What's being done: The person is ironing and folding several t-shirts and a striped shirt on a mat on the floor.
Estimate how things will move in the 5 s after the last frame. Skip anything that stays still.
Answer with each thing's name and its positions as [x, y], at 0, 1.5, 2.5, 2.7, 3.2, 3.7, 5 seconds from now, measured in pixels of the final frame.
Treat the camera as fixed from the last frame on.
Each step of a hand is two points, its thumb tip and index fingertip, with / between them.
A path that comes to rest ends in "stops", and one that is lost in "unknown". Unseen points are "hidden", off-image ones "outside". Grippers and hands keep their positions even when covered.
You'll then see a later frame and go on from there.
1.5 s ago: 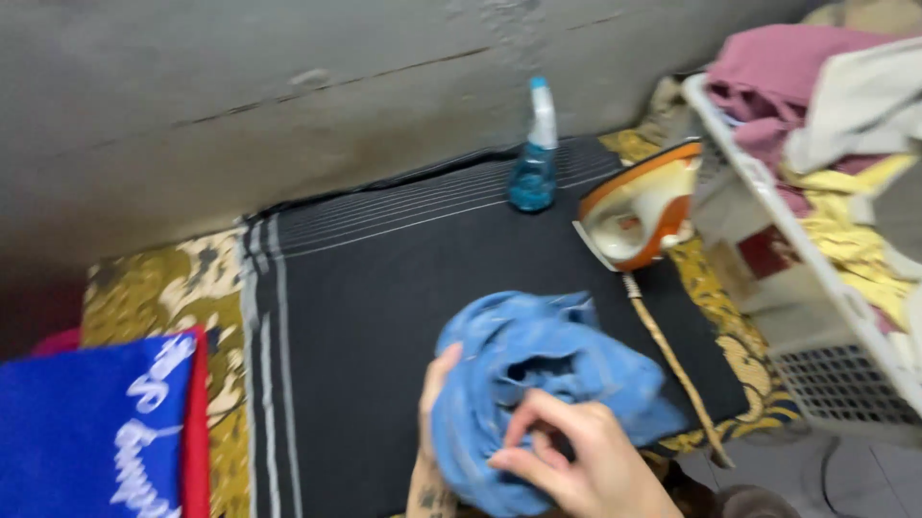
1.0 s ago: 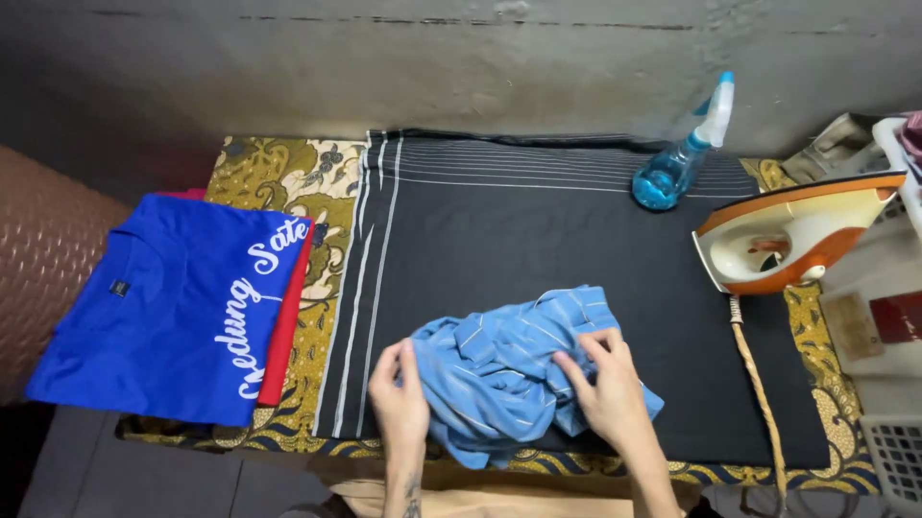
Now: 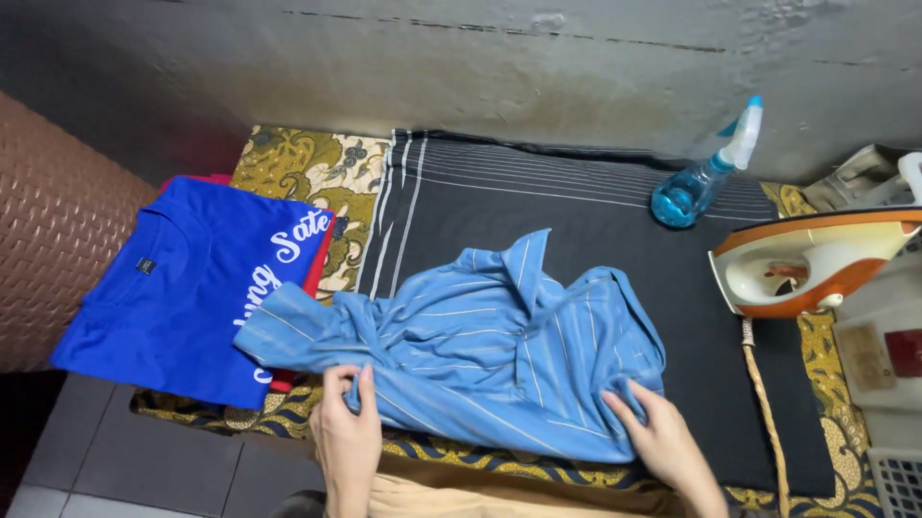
light blue striped shirt: [483, 353] [518, 358] [501, 398] [464, 390] [528, 371] [482, 317] [471, 313]
left hand: [365, 372]/[357, 377] [548, 414]/[552, 391] [429, 339]/[418, 342] [337, 351]/[324, 350] [363, 333]/[361, 293] [283, 255]/[246, 215] [480, 376]/[474, 358]
right hand: [616, 395]/[630, 416] [657, 423]/[664, 379] [618, 455]/[626, 399] [603, 458]/[610, 434] [713, 356]/[714, 341] [707, 363]/[709, 321] [609, 322]/[622, 303]

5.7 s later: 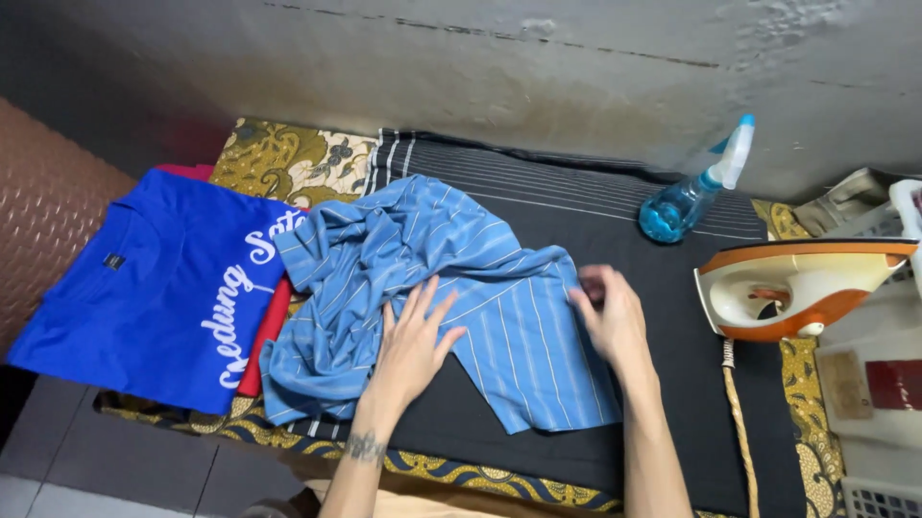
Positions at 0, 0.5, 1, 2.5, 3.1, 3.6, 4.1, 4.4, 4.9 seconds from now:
light blue striped shirt: [429, 295] [426, 306] [431, 319] stops
blue spray bottle: [689, 196] [689, 196] [689, 196] [689, 196] [678, 236] [662, 439] [691, 362] stops
left hand: [466, 334]/[457, 297] [510, 437]/[504, 417] [509, 477]/[490, 466] [575, 437]/[571, 367] [577, 433]/[555, 350] [549, 399]/[543, 353] stops
right hand: [567, 297]/[581, 278] [599, 397]/[607, 382] [602, 421]/[627, 400] [676, 191]/[747, 190] [693, 207]/[713, 209] [644, 366]/[663, 334] [702, 316]/[731, 293] [673, 392]/[713, 391] [588, 378]/[604, 370]

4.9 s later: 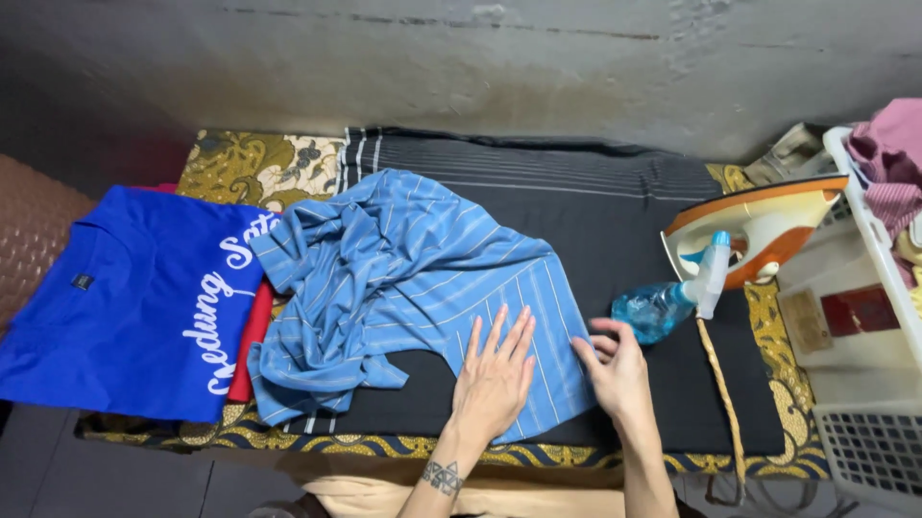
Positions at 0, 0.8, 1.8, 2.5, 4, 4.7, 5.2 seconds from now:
blue spray bottle: [667, 304] [667, 304] [667, 304] [605, 438] [628, 214] stops
orange and cream iron: [749, 230] [749, 230] [749, 230] [749, 230] [749, 230] [751, 224] [549, 383]
left hand: [535, 359]/[535, 315] [547, 367]/[537, 316] [500, 337]/[486, 296] [416, 324]/[436, 313] [525, 358]/[519, 313] [523, 357]/[519, 316] [417, 315]/[435, 301]
right hand: [575, 338]/[589, 330] [582, 342]/[589, 325] [656, 309]/[724, 297] [567, 378]/[571, 343] [624, 176]/[656, 151] [748, 243]/[751, 244] [538, 381]/[573, 379]

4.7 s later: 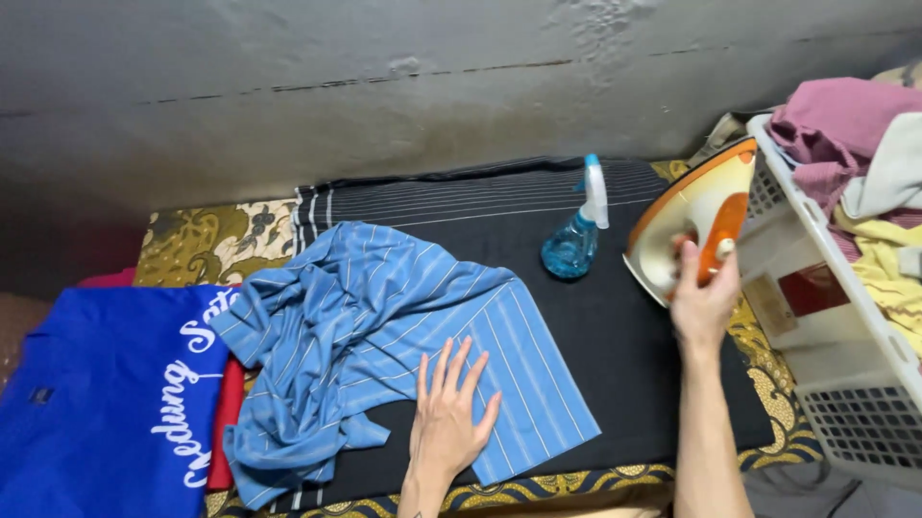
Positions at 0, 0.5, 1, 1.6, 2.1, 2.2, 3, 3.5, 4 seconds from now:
orange and cream iron: [691, 227] [525, 418] [547, 366] [568, 358] [524, 449] [535, 430] [532, 426] [554, 419] [682, 300]
left hand: [499, 394]/[489, 352] [384, 372]/[402, 353] [383, 372]/[405, 352] [385, 372]/[407, 352] [382, 373]/[406, 351] [381, 374]/[407, 352] [371, 380]/[403, 355] [391, 373]/[412, 356] [460, 375]/[451, 356]
right hand: [694, 245]/[698, 245] [515, 417]/[552, 407] [534, 347]/[575, 359] [550, 337]/[593, 347] [507, 454]/[536, 429] [518, 427]/[547, 401] [513, 424]/[546, 399] [540, 409]/[577, 405] [692, 313]/[712, 330]

